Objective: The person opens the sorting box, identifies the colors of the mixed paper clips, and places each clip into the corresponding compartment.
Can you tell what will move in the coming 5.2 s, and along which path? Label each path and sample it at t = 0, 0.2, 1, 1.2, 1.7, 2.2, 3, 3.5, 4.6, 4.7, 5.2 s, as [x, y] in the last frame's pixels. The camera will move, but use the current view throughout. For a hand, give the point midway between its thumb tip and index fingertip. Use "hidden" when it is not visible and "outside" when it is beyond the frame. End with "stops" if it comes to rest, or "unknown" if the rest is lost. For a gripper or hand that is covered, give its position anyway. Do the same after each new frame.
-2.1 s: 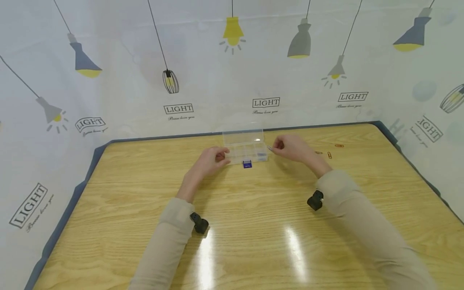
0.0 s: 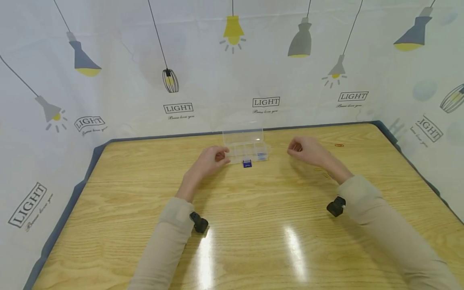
blue paper clip: hidden [332, 176] [332, 176] [332, 176] [332, 176] [332, 174] [326, 168] [309, 160] [267, 149] [264, 149] [262, 154]
right hand: [287, 151] [292, 152] [316, 159] [320, 161] [325, 169] [329, 174] [322, 169] [306, 160] [267, 150] [265, 150] [263, 150]

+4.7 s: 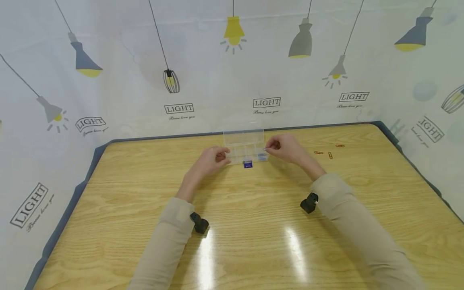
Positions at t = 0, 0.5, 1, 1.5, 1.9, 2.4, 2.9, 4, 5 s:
yellow paper clip: [325, 172] [325, 172] [325, 172] [325, 172] [325, 172] [325, 172] [325, 172] [317, 170] [279, 150]
right hand: [266, 150] [264, 151] [270, 150] [284, 151] [296, 153] [311, 160] [321, 171] [315, 170] [279, 149]

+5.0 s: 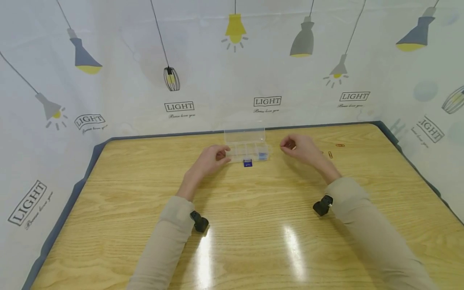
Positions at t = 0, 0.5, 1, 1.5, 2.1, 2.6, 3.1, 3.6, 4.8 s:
yellow paper clip: [280, 149] [259, 150] [255, 153] stops
yellow paper clip: [319, 168] [319, 168] [319, 168] [319, 168] [319, 168] [319, 168] [319, 168] [320, 169] [273, 153]
right hand: [279, 148] [261, 151] [256, 152] [262, 153] [283, 154] [304, 159] [317, 167] [319, 168] [273, 153]

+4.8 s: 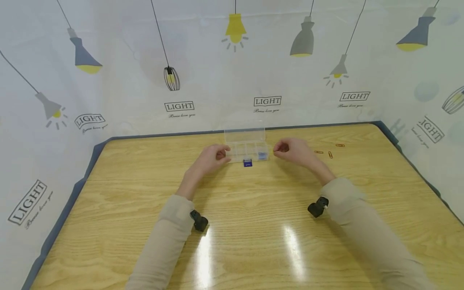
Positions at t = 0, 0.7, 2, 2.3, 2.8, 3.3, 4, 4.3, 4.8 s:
yellow paper clip: [273, 153] [256, 152] [254, 156] hidden hidden hidden hidden hidden hidden
yellow paper clip: [316, 161] [316, 161] [316, 161] [316, 161] [316, 161] [316, 161] [314, 161] [307, 158] [291, 154]
right hand: [273, 153] [258, 150] [279, 148] [289, 148] [307, 153] [313, 159] [312, 160] [306, 158] [290, 153]

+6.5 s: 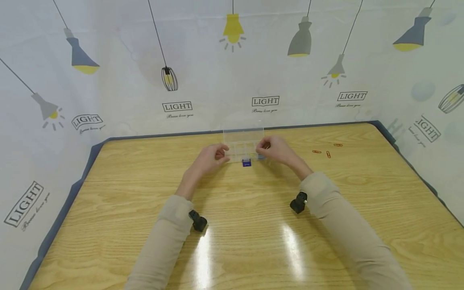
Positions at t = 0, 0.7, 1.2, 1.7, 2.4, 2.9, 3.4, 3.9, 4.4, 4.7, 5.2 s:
red paper clip: [317, 151] [317, 151] hidden hidden [317, 151] [312, 150] [294, 146] [273, 143] [262, 141] [262, 146] [260, 148]
right hand: [257, 150] [271, 149] [290, 148] [310, 148] [316, 151] [310, 153] [294, 149] [275, 146] [264, 144] [262, 144] [266, 144]

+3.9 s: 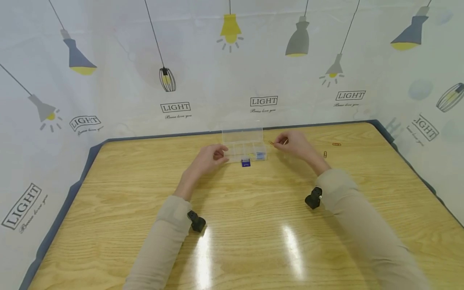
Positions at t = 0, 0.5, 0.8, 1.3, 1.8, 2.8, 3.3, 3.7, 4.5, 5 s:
red paper clip: [272, 143] [261, 141] [261, 146] stops
red paper clip: [325, 154] [325, 154] [325, 154] [325, 154] [325, 154] [325, 154] [322, 153] [321, 151] [298, 146] [278, 140]
right hand: [274, 146] [262, 144] [261, 144] [265, 144] [280, 144] [320, 150] [323, 155] [321, 155] [298, 148] [279, 143]

